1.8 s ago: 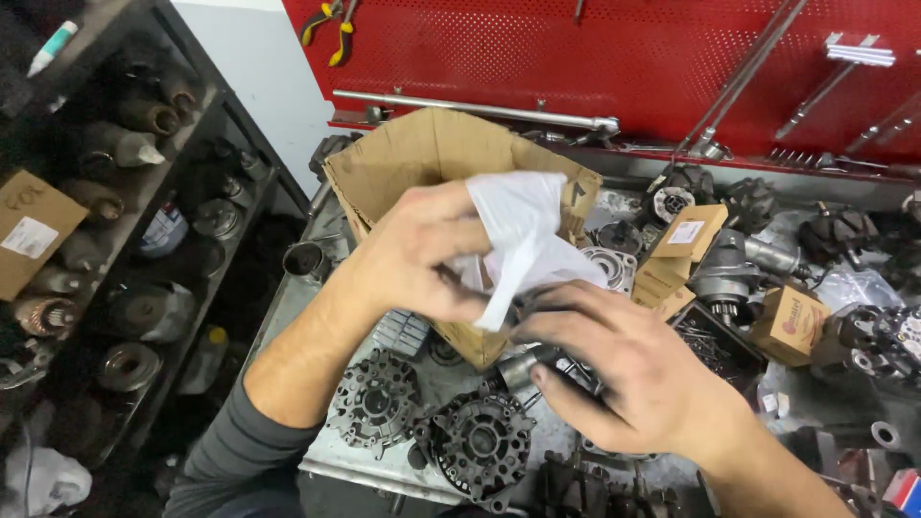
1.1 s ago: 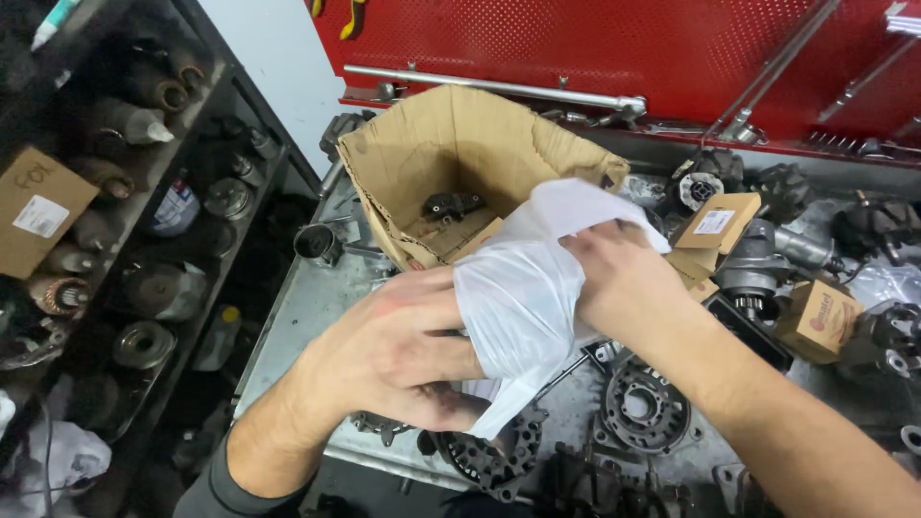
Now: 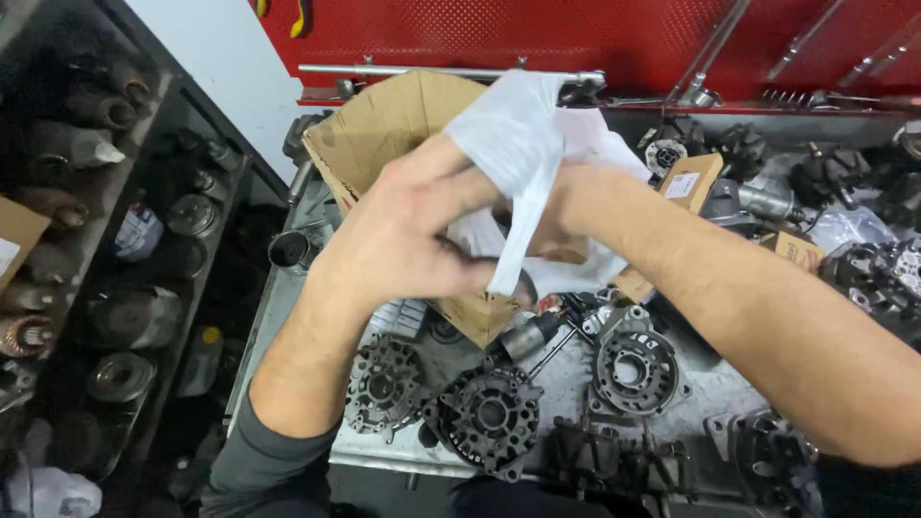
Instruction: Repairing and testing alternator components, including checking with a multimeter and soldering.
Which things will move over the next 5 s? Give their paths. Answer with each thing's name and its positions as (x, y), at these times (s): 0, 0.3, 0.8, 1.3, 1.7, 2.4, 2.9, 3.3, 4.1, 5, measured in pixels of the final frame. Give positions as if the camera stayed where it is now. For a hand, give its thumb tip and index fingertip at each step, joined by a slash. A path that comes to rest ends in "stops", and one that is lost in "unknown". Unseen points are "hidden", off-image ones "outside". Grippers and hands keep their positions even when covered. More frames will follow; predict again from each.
white plastic bag: (547, 180) (585, 150) (544, 224) (536, 306) (609, 188) (565, 130) (567, 131) (538, 122) (431, 164) hidden
small brown Matel carton: (561, 252) (579, 232) (564, 235) (631, 379) (620, 310) (596, 238) (592, 213) hidden hidden hidden
blue, white and red SKF bearing box: hidden hidden hidden hidden hidden hidden hidden hidden (627, 286) outside
left hand: (525, 286)/(542, 177) (567, 220)/(551, 60) (473, 345)/(488, 256) (471, 454)/(509, 389) (599, 349)/(605, 191) (535, 213)/(495, 69) (539, 148)/(508, 25) (493, 120)/(470, 17) (448, 197)/(417, 209) outside/(783, 512)
right hand: (526, 258)/(520, 229) (524, 255)/(520, 230) (504, 229)/(507, 189) (670, 443)/(586, 293) (576, 250)/(569, 223) (539, 225)/(518, 194) (510, 160)/(524, 106) (480, 173)/(475, 123) (650, 304)/(662, 288) outside

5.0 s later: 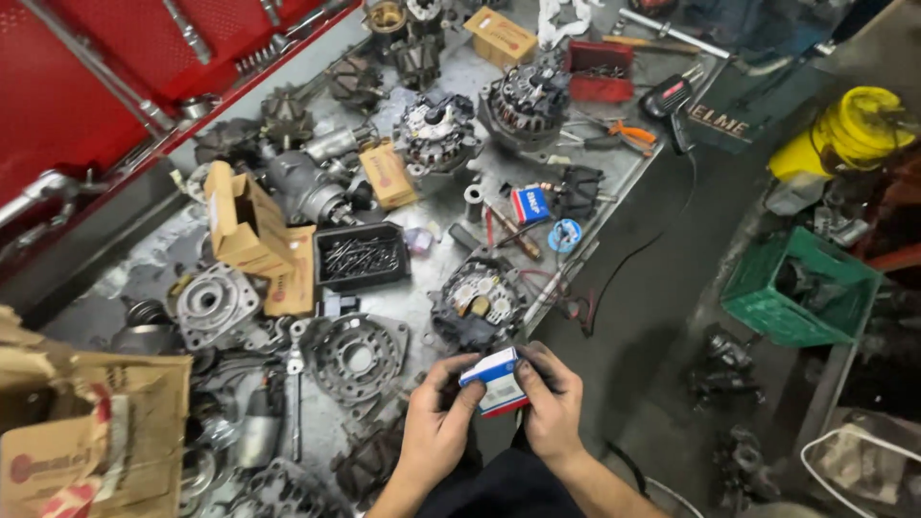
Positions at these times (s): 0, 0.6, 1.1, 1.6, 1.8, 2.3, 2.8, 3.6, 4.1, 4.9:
blue, white and red SKF bearing box: (495, 383) (545, 301) (574, 298) (611, 261) (602, 279) (592, 279) (603, 292) (635, 320) (636, 311) (595, 292)
left hand: (477, 385)/(475, 361) (518, 303)/(517, 294) (538, 278)/(545, 273) (658, 287)/(597, 234) (645, 298)/(591, 257) (597, 302)/(582, 273) (623, 305)/(598, 277) (635, 328)/(638, 303) (665, 339)/(643, 291) (627, 308)/(580, 267)
right hand: (521, 362)/(509, 359) (568, 284)/(576, 281) (610, 260)/(610, 258) (619, 240)/(609, 231) (621, 253)/(612, 241) (631, 254)/(634, 250) (618, 271)/(609, 262) (668, 314)/(667, 298) (683, 312)/(680, 296) (614, 250)/(586, 226)

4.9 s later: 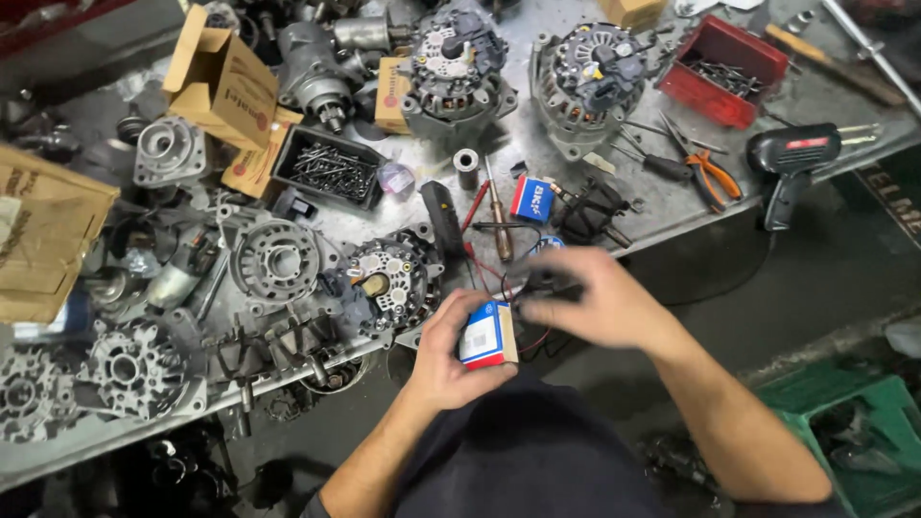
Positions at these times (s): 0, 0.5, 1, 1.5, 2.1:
blue, white and red SKF bearing box: (488, 335) (511, 375) (519, 384) (515, 389) (500, 395)
left hand: (510, 371)/(491, 301) (509, 394)/(528, 342) (522, 402)/(540, 355) (521, 400)/(549, 357) (513, 407)/(540, 371)
right hand: (531, 305)/(524, 260) (542, 390)/(523, 357) (544, 411)/(534, 380) (539, 409)/(528, 377) (543, 405)/(524, 384)

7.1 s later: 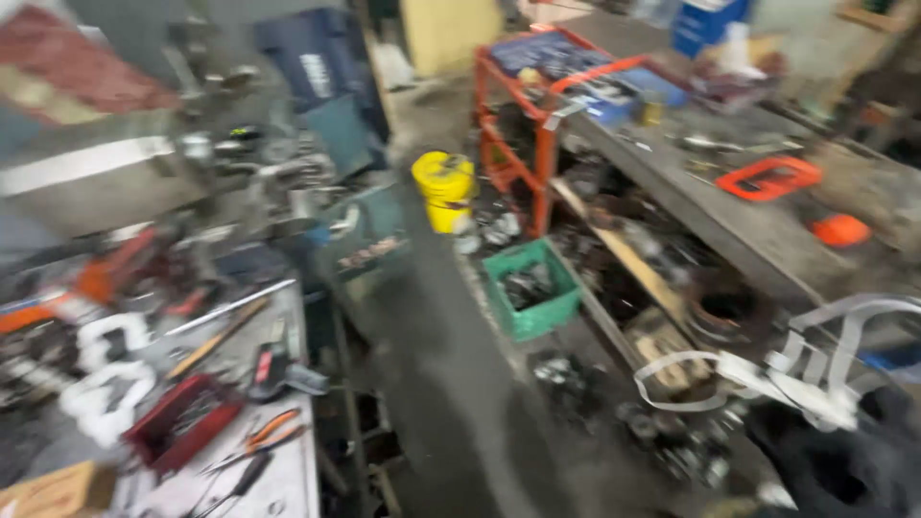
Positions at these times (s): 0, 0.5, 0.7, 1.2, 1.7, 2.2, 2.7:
black-handled screwdriver: (247, 478) (247, 478) (247, 478) (247, 478) (243, 475) outside outside

